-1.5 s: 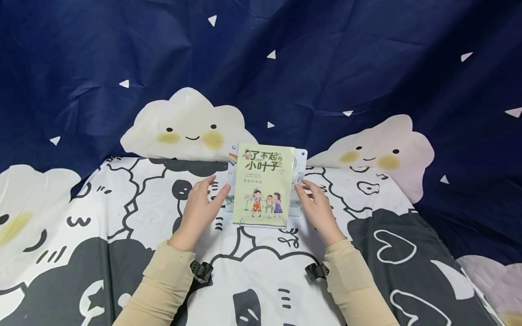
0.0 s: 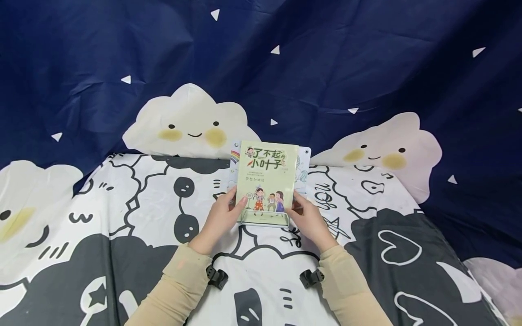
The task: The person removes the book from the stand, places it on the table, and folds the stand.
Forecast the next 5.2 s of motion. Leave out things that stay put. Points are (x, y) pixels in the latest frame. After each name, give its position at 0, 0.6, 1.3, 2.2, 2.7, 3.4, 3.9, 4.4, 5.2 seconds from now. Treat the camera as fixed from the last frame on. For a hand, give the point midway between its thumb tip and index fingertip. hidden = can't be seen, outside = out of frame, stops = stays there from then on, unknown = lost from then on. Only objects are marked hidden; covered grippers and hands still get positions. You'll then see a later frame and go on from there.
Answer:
green illustrated book: (267, 183) (266, 181) (263, 179) (265, 174) (265, 170) (268, 162) (262, 158) (250, 155) (216, 153)
left hand: (247, 191) (246, 191) (244, 189) (244, 185) (244, 182) (240, 173) (230, 166) (218, 162) (185, 155)
right hand: (296, 199) (295, 196) (294, 194) (296, 191) (299, 187) (301, 183) (296, 185) (285, 189) (251, 183)

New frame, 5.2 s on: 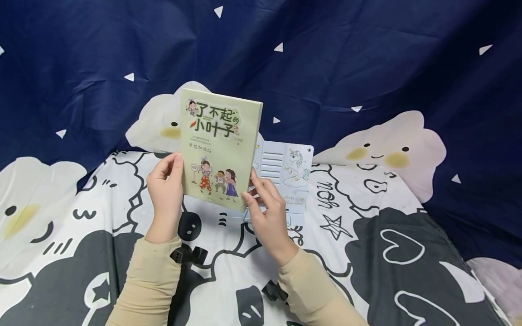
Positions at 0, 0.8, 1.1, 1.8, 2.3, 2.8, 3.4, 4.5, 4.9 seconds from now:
green illustrated book: (219, 151) (200, 162) (199, 171) (199, 179) (197, 180) (195, 186) (192, 190) (193, 196) (192, 199)
left hand: (188, 153) (172, 162) (173, 167) (173, 173) (170, 175) (168, 181) (165, 186) (166, 192) (167, 193)
right hand: (254, 181) (233, 181) (230, 185) (227, 193) (224, 194) (224, 197) (217, 204) (218, 213) (217, 215)

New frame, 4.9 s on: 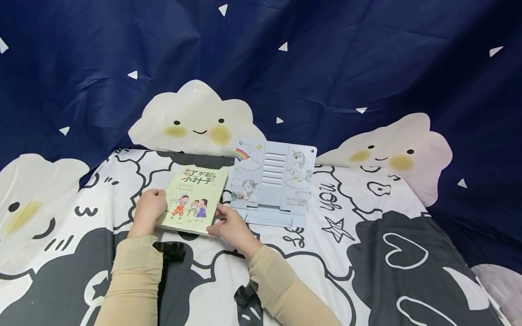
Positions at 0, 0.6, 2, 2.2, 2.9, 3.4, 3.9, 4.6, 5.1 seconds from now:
left hand: (168, 192) (170, 195) (199, 170) (209, 167) (233, 169) (238, 175) (239, 180) (244, 184) (244, 184)
right hand: (218, 215) (220, 223) (241, 184) (257, 179) (305, 180) (329, 178) (321, 185) (315, 189) (315, 190)

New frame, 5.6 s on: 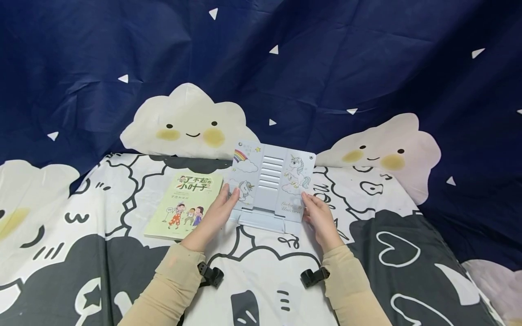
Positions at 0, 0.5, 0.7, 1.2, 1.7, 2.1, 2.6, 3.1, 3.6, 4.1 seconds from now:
left hand: (239, 186) (246, 190) (246, 190) (245, 189) (245, 190) (247, 191) (245, 192) (257, 204) (262, 212) (258, 208)

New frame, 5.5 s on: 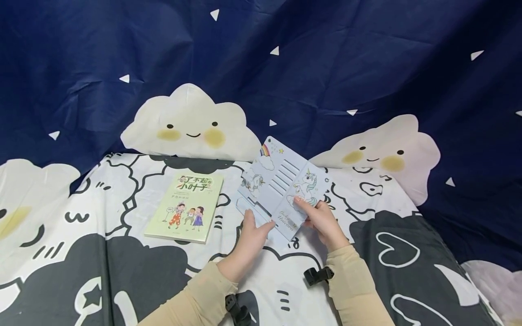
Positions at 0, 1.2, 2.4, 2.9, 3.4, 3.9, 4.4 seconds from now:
left hand: (266, 215) (275, 222) (267, 215) (263, 213) (261, 213) (257, 211) (256, 208)
right hand: (300, 200) (299, 201) (300, 204) (297, 204) (295, 209) (290, 212) (291, 205)

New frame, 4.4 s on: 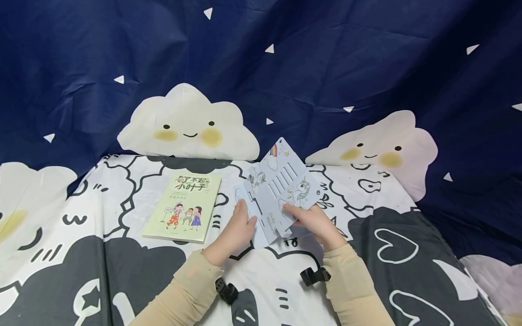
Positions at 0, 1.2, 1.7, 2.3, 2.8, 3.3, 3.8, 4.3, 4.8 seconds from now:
light blue unicorn book stand: (276, 193) (272, 194) (272, 195) (272, 196) (270, 195) (271, 196) (267, 195) (258, 196) (252, 197)
left hand: (254, 207) (251, 202) (250, 202) (248, 200) (245, 200) (245, 200) (250, 191) (253, 177) (247, 172)
right hand: (289, 203) (273, 216) (272, 218) (269, 218) (268, 218) (273, 214) (271, 214) (260, 211) (253, 217)

